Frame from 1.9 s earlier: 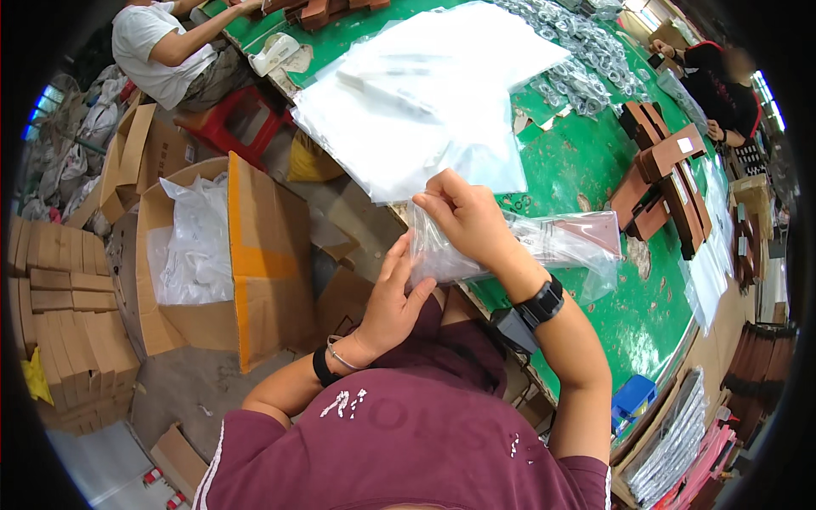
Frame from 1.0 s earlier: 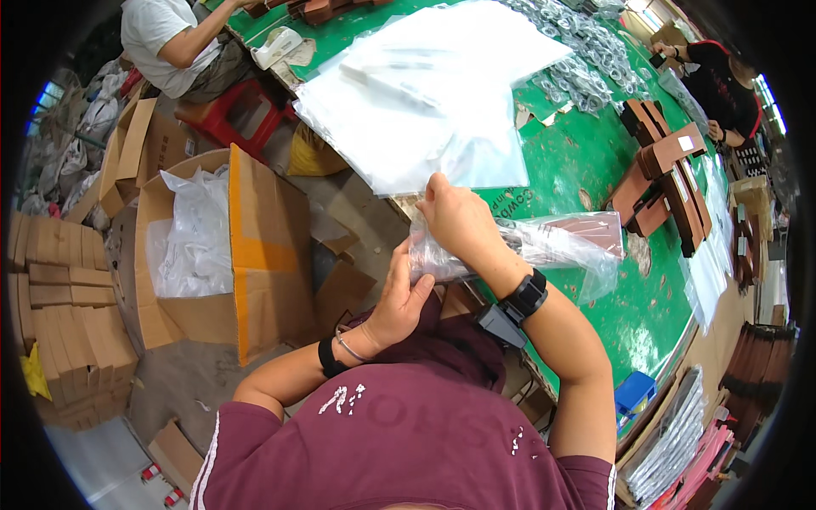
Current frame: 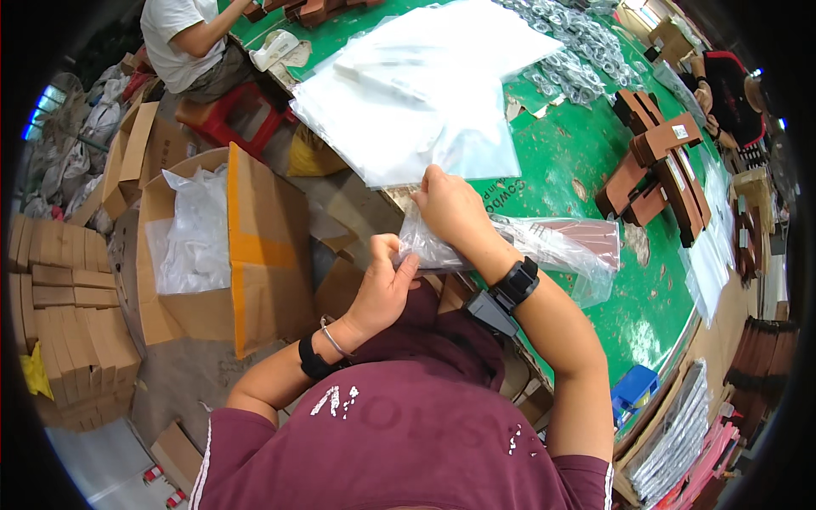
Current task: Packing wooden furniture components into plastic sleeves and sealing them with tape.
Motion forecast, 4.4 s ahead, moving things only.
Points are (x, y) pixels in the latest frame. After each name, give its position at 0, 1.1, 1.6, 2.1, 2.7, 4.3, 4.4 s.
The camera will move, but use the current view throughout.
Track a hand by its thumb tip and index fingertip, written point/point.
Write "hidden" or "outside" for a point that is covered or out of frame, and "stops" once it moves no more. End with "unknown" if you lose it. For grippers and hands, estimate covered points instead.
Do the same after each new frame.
clear plastic sleeve with printed symbols: (525, 241) (512, 171) (507, 170) (510, 188) (521, 172) (522, 196) (520, 194)
brown wooden furniture component: (529, 244) (510, 219) (510, 219) (510, 219) (510, 212) (508, 231) (506, 229)
left hand: (413, 258)/(409, 244) (416, 179)/(421, 177) (402, 168)/(409, 167) (405, 157)/(415, 157) (403, 120)/(414, 127) (445, 189)/(441, 170) (445, 190)/(441, 171)
right hand: (417, 195)/(430, 188) (579, 135)/(597, 123) (588, 193)/(600, 198) (584, 218)/(576, 226) (620, 218)/(606, 227) (606, 219)/(626, 207) (607, 211)/(639, 192)

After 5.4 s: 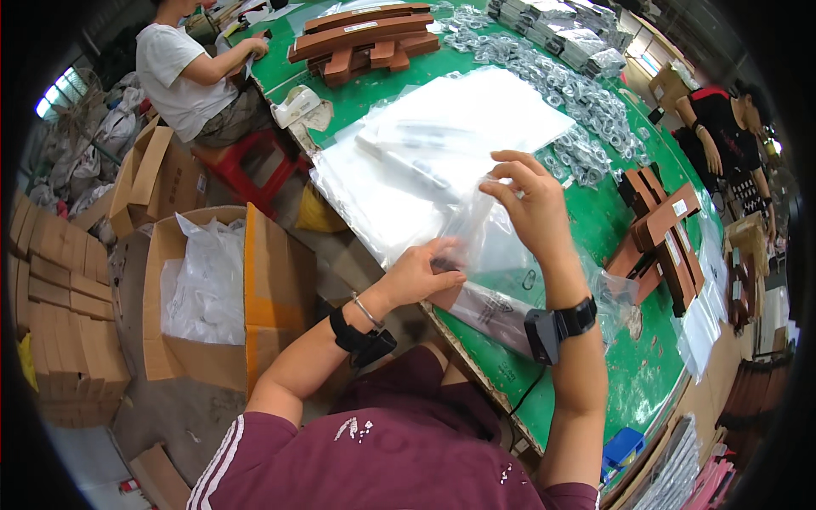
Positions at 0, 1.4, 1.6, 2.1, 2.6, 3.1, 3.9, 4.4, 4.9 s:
clear plastic sleeve with printed symbols: (504, 270) (514, 278) (519, 293) (513, 297) (530, 315) (539, 312) (531, 308) stops
brown wooden furniture component: (497, 316) (505, 321) (508, 320) (498, 316) (533, 324) (546, 328) stops
left hand: (460, 279)/(463, 246) (459, 279)/(462, 271) (461, 276)/(463, 272) (444, 329)/(443, 251) (443, 297)/(468, 275) (453, 300)/(478, 288) (451, 295)/(479, 281) (455, 299)/(481, 257) (457, 299)/(479, 263)
right hand: (487, 180)/(496, 179) (477, 203)/(491, 187) (483, 270)/(482, 244) (485, 234)/(482, 241) (467, 335)/(469, 323) (460, 337)/(466, 312) (585, 337)/(606, 312) (590, 342)/(605, 312) (583, 337)/(603, 310)

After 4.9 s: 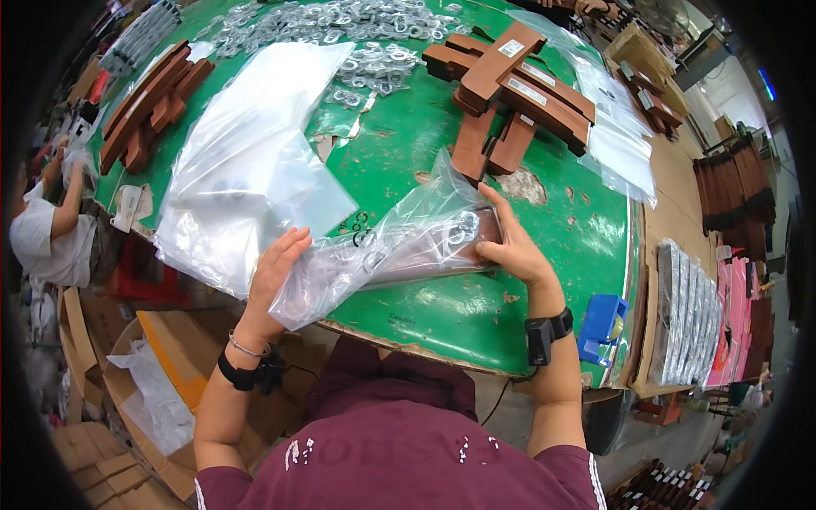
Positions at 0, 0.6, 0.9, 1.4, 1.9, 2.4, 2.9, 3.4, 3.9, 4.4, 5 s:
clear plastic sleeve with printed symbols: (385, 245) (379, 248) (379, 248) (378, 252) (384, 252) (404, 246) (391, 257) (386, 259) stops
brown wooden furniture component: (402, 255) (398, 257) (400, 258) (398, 260) (405, 264) (406, 261) (404, 268) stops
right hand: (474, 238)/(483, 198) (464, 229)/(478, 202) (468, 239)/(472, 187) (454, 215)/(465, 197) (458, 204)/(469, 203) (529, 183)/(514, 184) (480, 237)/(471, 208) (470, 246)/(450, 214) (469, 241)/(454, 217) (457, 248)/(448, 224) (455, 236)/(454, 211)

